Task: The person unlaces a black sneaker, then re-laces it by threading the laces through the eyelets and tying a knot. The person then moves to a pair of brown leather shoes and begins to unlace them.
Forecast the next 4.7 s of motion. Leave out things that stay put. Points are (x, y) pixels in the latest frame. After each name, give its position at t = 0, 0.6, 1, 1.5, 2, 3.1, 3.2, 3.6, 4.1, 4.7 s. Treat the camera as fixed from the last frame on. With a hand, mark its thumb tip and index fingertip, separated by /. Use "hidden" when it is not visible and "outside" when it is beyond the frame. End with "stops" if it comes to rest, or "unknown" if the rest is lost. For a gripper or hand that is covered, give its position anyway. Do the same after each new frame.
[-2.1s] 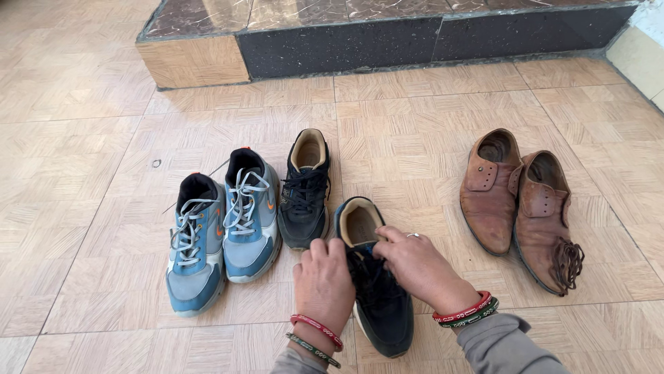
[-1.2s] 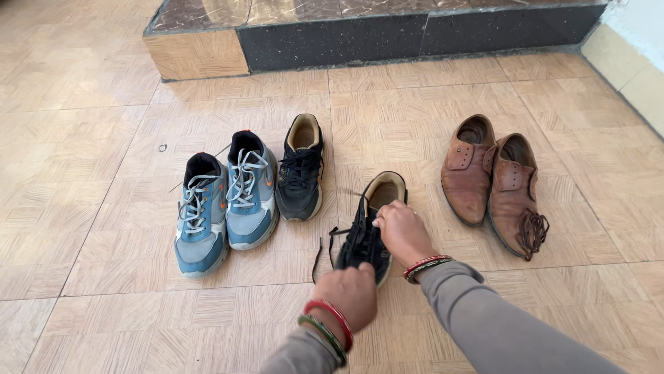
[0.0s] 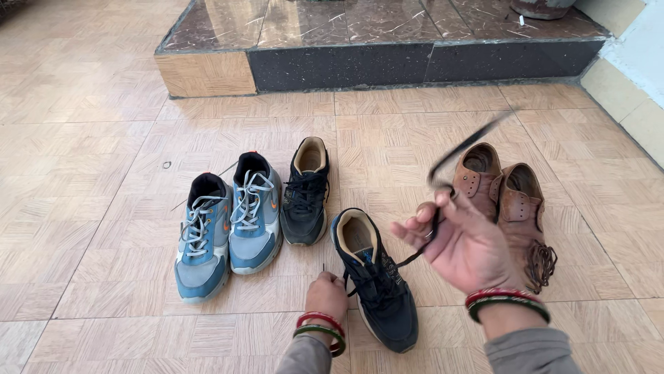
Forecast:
black sneaker: (376, 280) (367, 267) (366, 263) (362, 256) (355, 212) stops
brown leather shoe: (476, 182) (476, 182) (476, 182) (476, 182) (476, 182) (476, 182) (479, 190) (480, 187) (441, 249) (428, 320)
brown leather shoe: (522, 223) (522, 223) (522, 223) (522, 223) (522, 223) (526, 205) (522, 213) (522, 209) (489, 256) (463, 295)
brown shoelace: (542, 264) (542, 264) (542, 264) (542, 264) (542, 264) hidden hidden (548, 250) (532, 306) (408, 247)
left hand: (339, 276)/(335, 278) (374, 298)/(349, 266) (364, 298)/(337, 268) (388, 314)/(332, 263) (363, 264)/(336, 223) (457, 244)/(457, 238) (471, 235)/(478, 222) (473, 252)/(487, 224) (444, 309)/(449, 293) (385, 252)/(390, 256)
right hand: (440, 210)/(434, 214) (385, 296)/(400, 269) (389, 284)/(394, 272) (381, 282)/(385, 263) (372, 260)/(367, 230) (500, 246)/(522, 211) (500, 259)/(519, 213) (500, 268)/(512, 216) (486, 322)/(476, 267) (429, 249)/(427, 253)

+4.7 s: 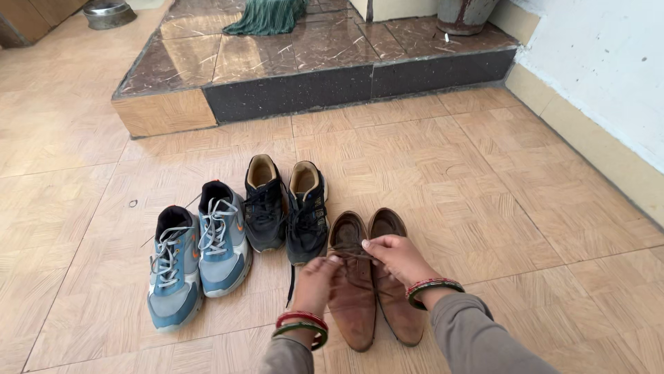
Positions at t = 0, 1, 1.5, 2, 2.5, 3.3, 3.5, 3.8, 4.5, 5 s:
brown leather shoe: (351, 283) (351, 283) (331, 291) (332, 287) (340, 289) (345, 284) stops
brown shoelace: (351, 252) (300, 316) (272, 307) (275, 308) (277, 311) (280, 309) stops
left hand: (332, 259)/(338, 262) (316, 274)/(319, 277) (342, 300)/(339, 280) (349, 288)/(348, 287) (344, 293)/(341, 299) (343, 293)/(344, 290) (346, 293)/(349, 293) (356, 292)/(359, 289) (352, 292)/(359, 285) (362, 291)/(357, 267)
right hand: (366, 251)/(367, 255) (346, 268)/(350, 279) (359, 287)/(358, 293) (354, 279)/(352, 284) (367, 300)/(369, 288) (363, 298)/(364, 284) (364, 299)/(364, 285) (366, 297)/(365, 286) (368, 296)/(368, 287) (373, 290)/(372, 287)

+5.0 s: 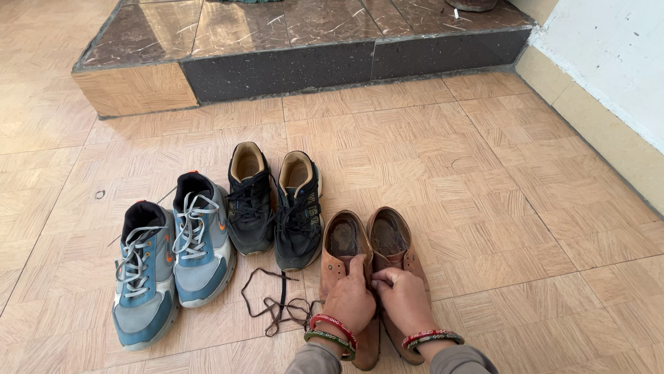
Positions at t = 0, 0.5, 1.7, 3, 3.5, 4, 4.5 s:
brown shoelace: (276, 305) (267, 305) (405, 228) (409, 231) (402, 162) (377, 204) (393, 164)
left hand: (365, 284)/(360, 256) (377, 266)/(377, 260) (340, 296)/(333, 292) (353, 233)/(350, 235) (318, 217)/(317, 223) (324, 265)/(319, 273) (321, 248)/(311, 250)
right hand: (377, 282)/(376, 279) (400, 193)/(391, 201) (463, 97)/(433, 116) (429, 131)/(416, 152) (393, 169)/(377, 173) (371, 206)/(358, 220) (384, 166)/(364, 190)

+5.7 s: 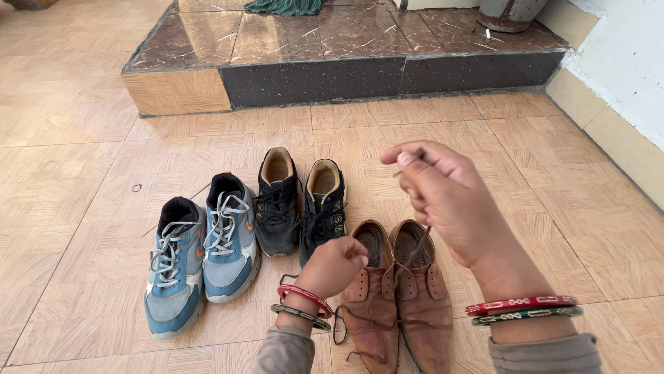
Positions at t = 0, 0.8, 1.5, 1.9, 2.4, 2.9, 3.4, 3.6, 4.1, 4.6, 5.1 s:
brown leather shoe: (370, 298) (368, 287) (370, 284) (369, 286) (368, 289) (370, 290) (368, 288) (367, 288) (370, 290) (373, 303) (371, 301)
brown shoelace: (415, 252) (298, 300) (293, 296) (292, 297) (291, 296) (292, 299) (292, 297) (291, 298) (291, 296) (387, 267) (396, 231)
left hand: (367, 264)/(366, 260) (355, 281)/(362, 290) (360, 300)/(362, 303) (349, 292)/(350, 291) (345, 288)/(347, 288) (350, 294)/(352, 295) (348, 299)/(348, 300) (349, 298)/(350, 302) (348, 290)/(351, 302) (349, 291)/(346, 293) (365, 299)/(353, 308)
right hand: (407, 161)/(385, 166) (366, 282)/(372, 271) (359, 308)/(367, 282) (360, 309)/(371, 298) (365, 309)/(357, 292) (362, 303)/(355, 295) (360, 301)/(355, 296) (359, 302)/(353, 298) (357, 302)/(358, 307) (420, 218)/(417, 224) (446, 172)/(441, 173)

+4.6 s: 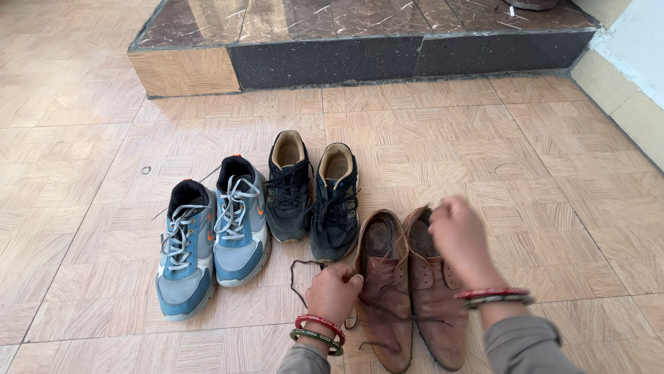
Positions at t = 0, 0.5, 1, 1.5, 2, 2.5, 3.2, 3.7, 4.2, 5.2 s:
brown shoelace: (399, 255) (410, 218) (413, 209) (383, 194) (353, 303) (343, 236) (344, 239) (341, 235) (392, 289) (392, 298)
left hand: (359, 278)/(355, 280) (376, 287)/(363, 296) (401, 285)/(396, 294) (390, 207)/(376, 211) (343, 183)/(342, 187) (378, 272)/(365, 272) (386, 298)/(386, 297) (375, 266)/(379, 263) (362, 264)/(369, 254) (384, 311)/(384, 308)
right hand: (436, 205)/(432, 211) (470, 156)/(463, 157) (446, 161)/(440, 166) (404, 178)/(392, 185) (385, 280)/(404, 288) (394, 301)/(399, 301) (386, 315)/(405, 293) (401, 303)/(403, 297) (417, 293)/(418, 295) (396, 268)/(383, 260)

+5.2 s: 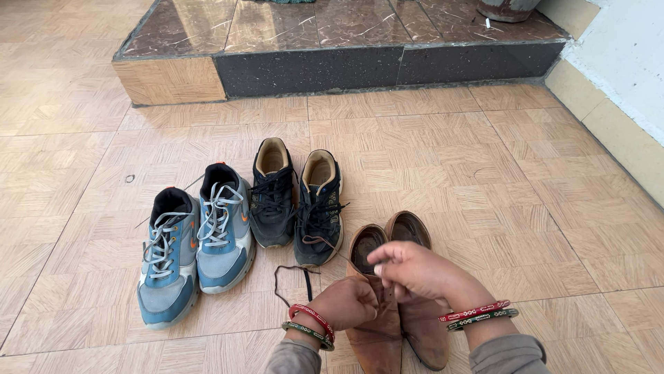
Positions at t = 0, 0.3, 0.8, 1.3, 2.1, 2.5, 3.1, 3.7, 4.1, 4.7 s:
brown shoelace: (376, 301) (375, 299) (374, 304) (318, 308) (353, 308) (368, 274) (396, 239) (391, 227) (405, 211) (401, 197)
left hand: (369, 314)/(369, 311) (372, 318)/(374, 316) (367, 301)/(370, 299) (373, 307)/(370, 308) (342, 267)/(339, 269) (352, 270)/(352, 272) (353, 259)/(337, 256) (374, 244)/(380, 236) (389, 214)/(403, 191) (392, 197)/(398, 175)
right hand: (379, 271)/(367, 264) (366, 273)/(346, 256) (404, 306)/(394, 300) (393, 307)/(386, 303) (376, 309)/(367, 300) (386, 276)/(387, 280) (404, 197)/(399, 205) (397, 197)/(390, 196) (415, 181)/(406, 182) (410, 192)/(405, 193)

